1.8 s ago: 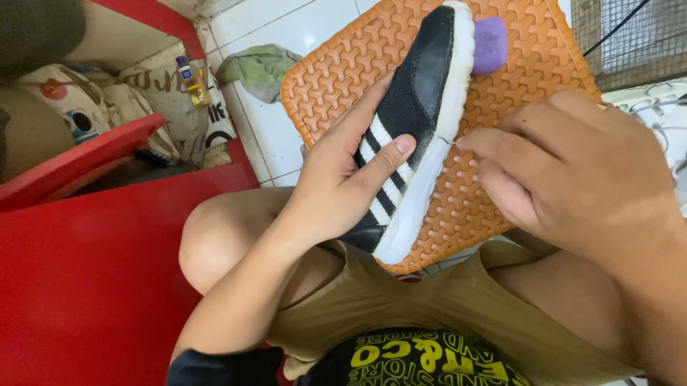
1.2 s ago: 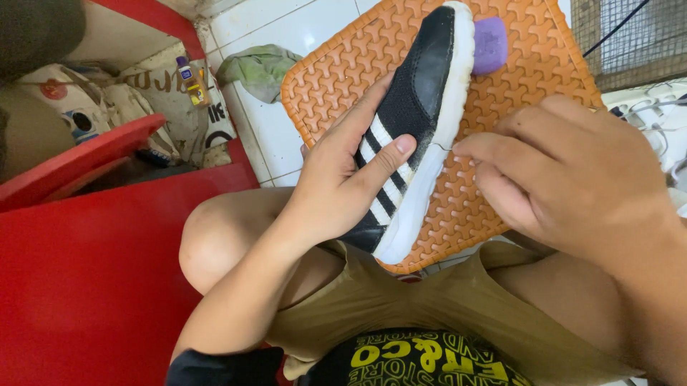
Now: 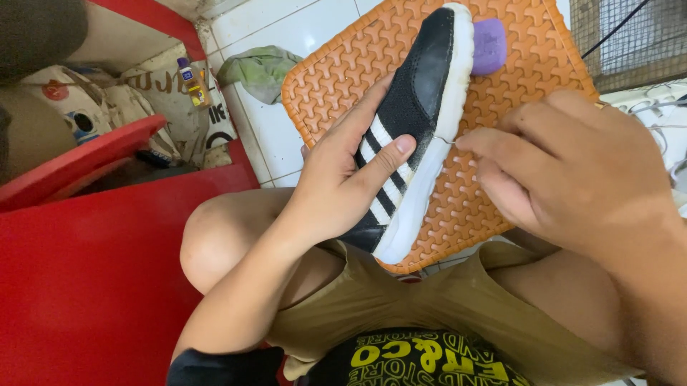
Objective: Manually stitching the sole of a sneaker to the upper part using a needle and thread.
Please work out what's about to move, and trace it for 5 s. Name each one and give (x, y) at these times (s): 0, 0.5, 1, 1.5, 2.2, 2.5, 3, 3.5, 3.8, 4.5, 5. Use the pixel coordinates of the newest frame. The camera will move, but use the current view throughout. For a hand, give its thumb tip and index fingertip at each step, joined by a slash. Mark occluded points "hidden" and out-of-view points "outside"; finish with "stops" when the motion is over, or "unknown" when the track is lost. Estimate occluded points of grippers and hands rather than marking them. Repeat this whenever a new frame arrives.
black sneaker with white stripes and sole: (418, 127) (418, 126) (418, 127) (418, 127) (414, 128) (413, 130) (420, 131) (427, 129) (429, 124) (432, 114) (428, 115)
thin metal hooked needle tool: (451, 144) (450, 145) (452, 145) (449, 152) (422, 151) (474, 130) (456, 139) (472, 150) (473, 150) (466, 142) (458, 145)
left hand: (406, 140)/(395, 75) (406, 140)/(391, 77) (407, 141)/(390, 77) (408, 143)/(395, 77) (407, 148)/(392, 80) (403, 146)/(388, 79) (409, 145)/(395, 81) (423, 153)/(381, 68) (427, 163)/(391, 80) (429, 150)/(399, 112) (425, 145)/(410, 123)
right hand: (481, 151)/(472, 143) (481, 151)/(471, 143) (483, 148)/(471, 145) (459, 151)/(464, 139) (433, 142)/(449, 152) (491, 136)/(498, 147) (463, 153)/(461, 126) (515, 164)/(498, 148) (507, 150)/(494, 140) (498, 151)/(477, 139) (502, 144)/(467, 139)

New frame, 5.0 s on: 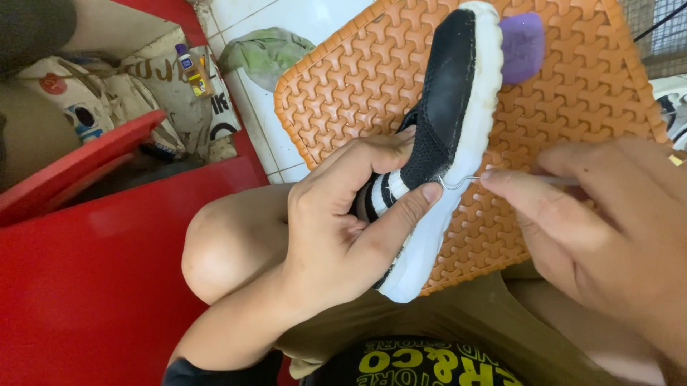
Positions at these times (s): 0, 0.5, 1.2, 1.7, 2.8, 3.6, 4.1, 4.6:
right hand: (528, 177)/(485, 173) (528, 178)/(490, 171) (521, 180)/(489, 172) (535, 176)/(495, 171) (529, 185)/(491, 173) (519, 183)/(489, 172) (521, 189)/(493, 176) (525, 185)/(496, 174)

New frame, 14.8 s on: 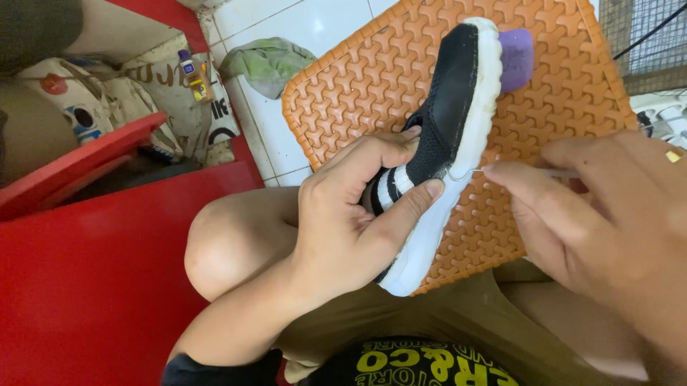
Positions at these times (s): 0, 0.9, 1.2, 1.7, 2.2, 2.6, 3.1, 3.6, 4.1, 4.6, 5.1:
thin metal hooked needle tool: (479, 169) (477, 174) (472, 175) (478, 174) (473, 176) (481, 187) (483, 182) (477, 181) (482, 183) (477, 179) (478, 179)
right hand: (513, 177)/(490, 169) (521, 184)/(491, 169) (518, 188)/(488, 170) (523, 175)/(490, 169) (520, 185)/(487, 172) (504, 196)/(482, 181) (518, 186)/(491, 175) (505, 188)/(483, 180) (511, 191)/(487, 179) (512, 184)/(486, 177) (519, 183)/(488, 177)

